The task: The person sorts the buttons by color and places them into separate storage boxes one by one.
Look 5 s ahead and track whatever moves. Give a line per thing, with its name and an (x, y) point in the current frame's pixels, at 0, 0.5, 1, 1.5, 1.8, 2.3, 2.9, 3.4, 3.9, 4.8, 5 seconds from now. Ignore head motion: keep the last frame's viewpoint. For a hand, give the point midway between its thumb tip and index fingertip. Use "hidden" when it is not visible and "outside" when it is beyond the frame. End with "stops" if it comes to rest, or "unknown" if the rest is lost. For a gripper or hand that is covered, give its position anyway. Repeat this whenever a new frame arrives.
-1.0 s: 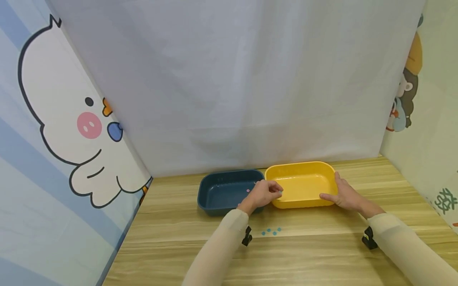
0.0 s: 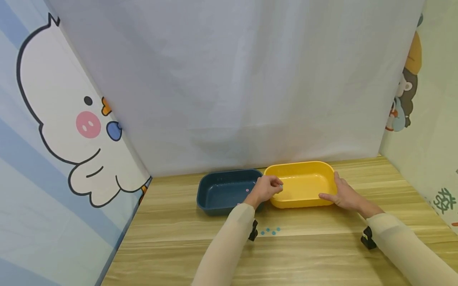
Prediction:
left hand: (277, 185) (277, 183) (276, 181) (275, 179) (274, 179) (274, 191) (265, 214) (259, 225) (258, 228) stops

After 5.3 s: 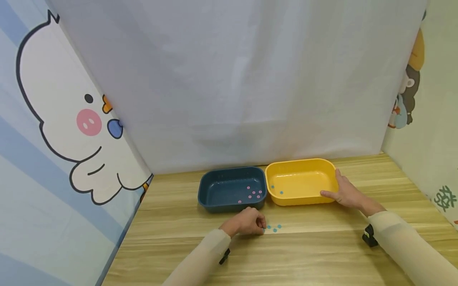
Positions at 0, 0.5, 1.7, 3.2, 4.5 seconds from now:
small blue button: hidden hidden (273, 207) (278, 183) (278, 178)
left hand: (258, 225) (258, 226) (269, 203) (275, 178) (275, 175)

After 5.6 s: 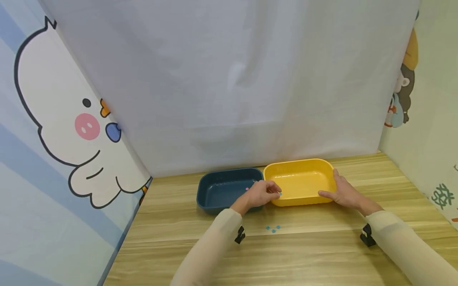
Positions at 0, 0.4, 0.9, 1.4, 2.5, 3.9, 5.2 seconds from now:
small blue button: (268, 227) (268, 227) (268, 227) (268, 227) (268, 228) (273, 212) (281, 185)
left hand: (274, 191) (271, 208) (265, 220) (263, 223) (262, 224) (268, 208) (277, 181)

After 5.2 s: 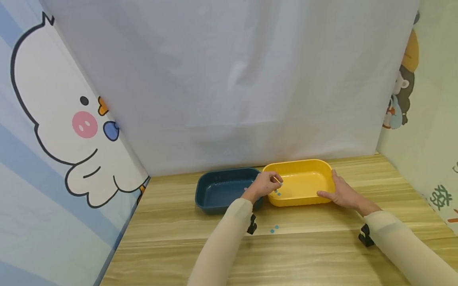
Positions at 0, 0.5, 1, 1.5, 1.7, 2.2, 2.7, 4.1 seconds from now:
left hand: (277, 182) (278, 179) (278, 178) (278, 176) (277, 176) (277, 178) (276, 186) (266, 226)

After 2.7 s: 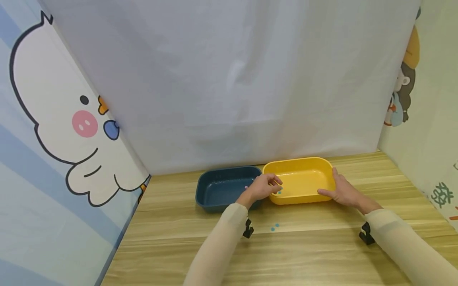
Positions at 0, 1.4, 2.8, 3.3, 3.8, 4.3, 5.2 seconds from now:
small blue button: (273, 229) (273, 229) (273, 229) (273, 229) (273, 228) (272, 226) (276, 205)
left hand: (276, 184) (267, 224) (268, 225) (268, 226) (267, 225) (267, 220) (272, 201)

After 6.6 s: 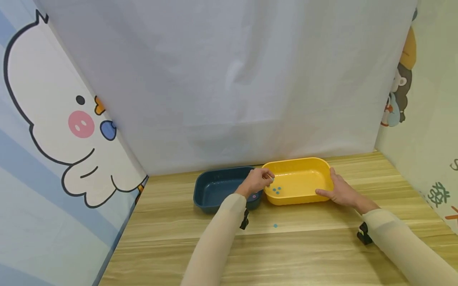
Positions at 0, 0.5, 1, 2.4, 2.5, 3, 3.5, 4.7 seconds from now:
left hand: (269, 177) (267, 173) (267, 173) (267, 183) (267, 186) (271, 201) (270, 213) (272, 221)

